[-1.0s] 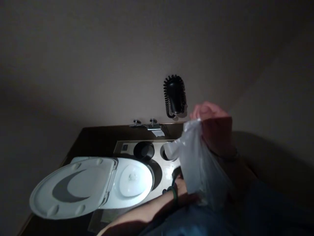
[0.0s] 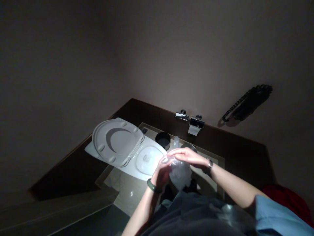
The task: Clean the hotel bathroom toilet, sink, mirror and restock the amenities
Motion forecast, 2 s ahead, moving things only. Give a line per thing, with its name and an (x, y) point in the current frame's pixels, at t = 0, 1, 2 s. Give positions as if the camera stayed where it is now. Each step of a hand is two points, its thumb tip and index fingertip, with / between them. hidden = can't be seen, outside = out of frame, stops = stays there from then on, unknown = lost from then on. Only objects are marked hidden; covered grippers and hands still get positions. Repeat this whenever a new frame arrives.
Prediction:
clear plastic bin liner: (180, 170) (177, 182) (171, 146)
left hand: (174, 158)/(173, 154) (155, 157)/(152, 149) (158, 138)/(154, 136)
right hand: (176, 151)/(170, 152) (165, 196)/(165, 197) (175, 130)/(178, 133)

